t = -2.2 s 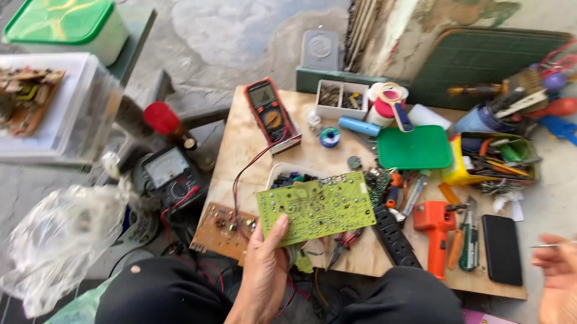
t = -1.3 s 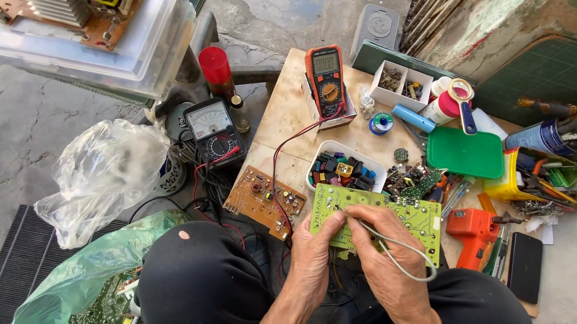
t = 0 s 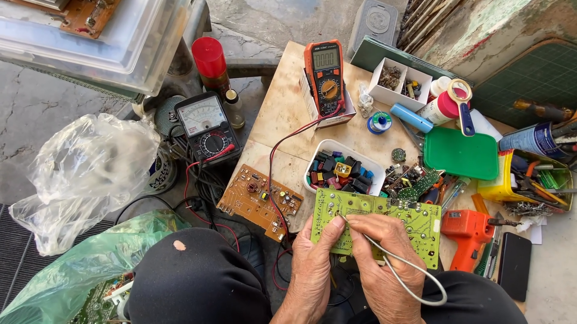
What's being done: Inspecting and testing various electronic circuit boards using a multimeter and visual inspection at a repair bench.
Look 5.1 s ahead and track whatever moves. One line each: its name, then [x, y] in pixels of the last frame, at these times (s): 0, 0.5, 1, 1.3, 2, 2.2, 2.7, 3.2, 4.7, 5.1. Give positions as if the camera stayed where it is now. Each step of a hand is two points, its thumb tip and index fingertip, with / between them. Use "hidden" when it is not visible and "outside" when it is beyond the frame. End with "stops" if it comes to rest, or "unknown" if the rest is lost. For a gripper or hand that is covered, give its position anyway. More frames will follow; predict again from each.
green and grey circuit board with heatsink and copper coil: [377, 227] [376, 227] [377, 226] [376, 226] [377, 228] [376, 227] [376, 226] [375, 226] [369, 216] [392, 197]
looped grey wire: [418, 277] [417, 276] [426, 272] [420, 272] [420, 269] [417, 266] [421, 263] [418, 262] [506, 173] [472, 169]
left hand: [339, 219]/[341, 205] [338, 219]/[340, 208] [336, 221]/[341, 204] [332, 220]/[337, 204] [333, 220]/[336, 204] [332, 220]/[336, 204] [335, 221]/[336, 204] [334, 221]/[335, 204] [317, 211]/[324, 199] [360, 196]/[368, 185]
right hand: [352, 228]/[350, 224] [352, 226]/[349, 223] [359, 226]/[356, 224] [356, 227]/[351, 224] [356, 226]/[352, 221] [354, 226]/[350, 223] [353, 226]/[349, 221] [352, 223]/[348, 217] [481, 184]/[455, 185] [446, 190]/[453, 174]

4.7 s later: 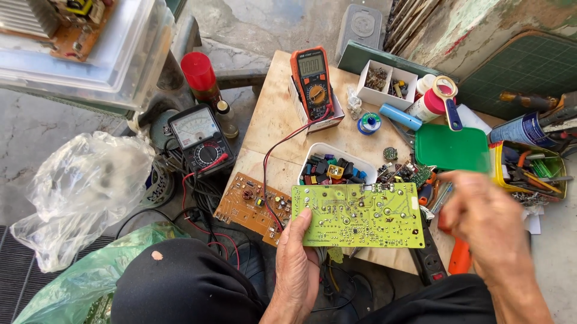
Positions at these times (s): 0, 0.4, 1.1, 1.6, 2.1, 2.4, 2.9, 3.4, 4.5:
green and grey circuit board with heatsink and copper coil: [357, 215] [375, 195] [381, 151] [377, 128] [390, 128] [389, 127] [387, 127] stops
looped grey wire: [485, 164] [454, 163] [466, 143] [492, 118] [513, 127] [513, 129] [511, 129] [516, 129] [495, 132]
left hand: [305, 213]/[313, 201] [339, 195]/[348, 184] [331, 149]/[327, 144] [321, 141]/[326, 111] [325, 152]/[326, 121] [324, 150]/[323, 119] [318, 152]/[320, 121] [313, 149]/[320, 122] [328, 134]/[314, 130]
right hand: [462, 176]/[439, 179] [428, 184]/[438, 169] [464, 137]/[429, 154] [448, 131]/[446, 118] [471, 138]/[464, 119] [471, 138]/[464, 119] [468, 139]/[460, 120] [469, 142]/[465, 123] [464, 134]/[458, 108]

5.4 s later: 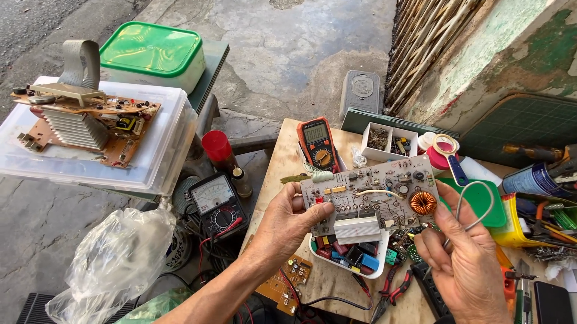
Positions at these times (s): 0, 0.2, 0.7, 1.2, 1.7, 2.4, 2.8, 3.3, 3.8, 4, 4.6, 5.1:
green and grey circuit board with heatsink and copper coil: [371, 196] [371, 196] [372, 199] [372, 199] [368, 200] [364, 201] [362, 206] [359, 210] stops
looped grey wire: [474, 201] [474, 201] [474, 202] [470, 201] [467, 203] [463, 203] [459, 206] [450, 208] [448, 208] [448, 208] [442, 210] [441, 210]
left hand: [329, 204]/[320, 192] [329, 203]/[322, 193] [329, 205]/[322, 196] [321, 218]/[329, 192] [318, 215]/[322, 193] [315, 214]/[319, 190] [313, 215]/[319, 191] stops
right hand: [441, 209]/[433, 184] [441, 209]/[432, 184] [441, 210]/[432, 187] [441, 207]/[432, 187] [436, 209]/[427, 189] [431, 212]/[422, 195] [427, 216]/[419, 203] [420, 219]/[413, 210] stops

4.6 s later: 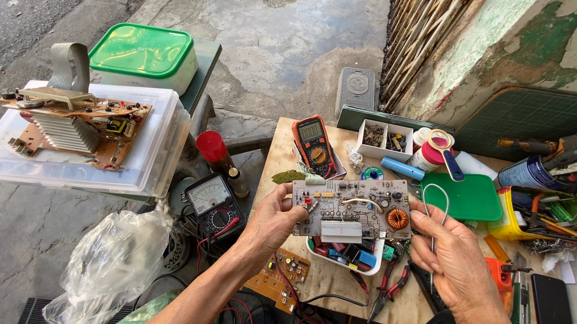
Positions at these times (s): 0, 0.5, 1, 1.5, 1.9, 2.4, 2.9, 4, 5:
green and grey circuit board with heatsink and copper coil: [352, 209] [351, 210] [350, 209] [351, 210] [349, 210] [348, 211] [355, 214] [388, 237] [388, 237]
looped grey wire: [435, 205] [435, 205] [434, 205] [435, 204] [433, 205] [432, 205] [437, 203] [484, 224] [480, 225]
left hand: [303, 214]/[312, 189] [304, 213]/[312, 189] [303, 212]/[310, 192] [304, 214]/[311, 193] [305, 214]/[312, 192] [303, 213]/[314, 188] [306, 219]/[316, 200] [366, 217]/[360, 206] [361, 209]/[359, 204]
right hand: [414, 215]/[405, 206] [413, 215]/[405, 207] [409, 213]/[404, 208] [409, 214]/[406, 206] [408, 214]/[407, 209] [408, 214]/[406, 210] [419, 209]/[415, 210] [452, 227]/[441, 220] [451, 228]/[438, 223]

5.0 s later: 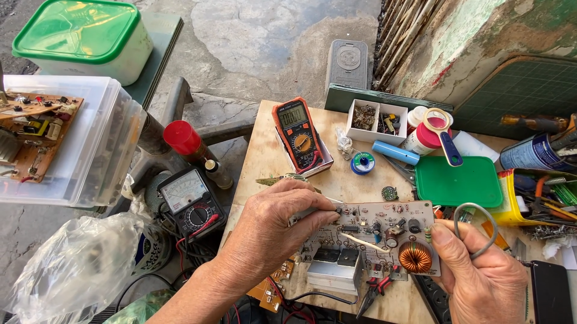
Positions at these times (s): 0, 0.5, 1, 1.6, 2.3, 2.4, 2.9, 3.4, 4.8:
green and grey circuit board with heatsink and copper coil: [368, 243] [369, 243] [361, 247] [363, 244] [358, 242] [358, 242] [358, 242] [354, 240] [353, 238]
looped grey wire: [476, 225] [472, 220] [463, 212] [462, 222] [453, 218] [452, 217] [451, 214] [446, 214] [434, 211]
left hand: [334, 215]/[332, 208] [335, 216]/[331, 211] [338, 219]/[337, 213] [329, 221]/[333, 221] [325, 222]/[327, 224] [325, 223]/[329, 225] [324, 202]/[317, 228] [322, 205]/[334, 218] [363, 222]/[367, 218]
right hand: [441, 229]/[427, 222] [437, 226]/[429, 214] [432, 224]/[426, 216] [427, 225]/[421, 218] [419, 223]/[414, 215] [419, 224]/[415, 213] [421, 222]/[415, 212] [417, 221]/[408, 211] [403, 217]/[390, 223]

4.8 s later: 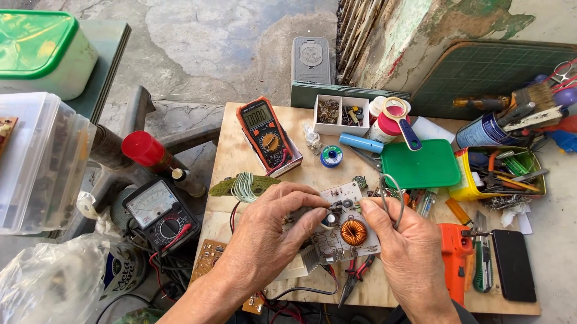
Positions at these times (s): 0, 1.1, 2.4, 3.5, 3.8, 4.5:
green and grey circuit board with heatsink and copper coil: [317, 229] [304, 232] [316, 230] [324, 227] [325, 225] [317, 239]
looped grey wire: [391, 194] [367, 198] [388, 193] [404, 190] [406, 190] [394, 195]
left hand: [323, 213]/[327, 208] [319, 209]/[311, 218] [313, 216]/[321, 214] [316, 214]/[318, 210] [315, 218]/[312, 206] [324, 230]/[316, 205]
right hand: [364, 203]/[353, 210] [348, 205]/[344, 216] [365, 202]/[358, 206] [381, 202]/[373, 198] [382, 200]/[374, 200] [370, 204]/[363, 204]

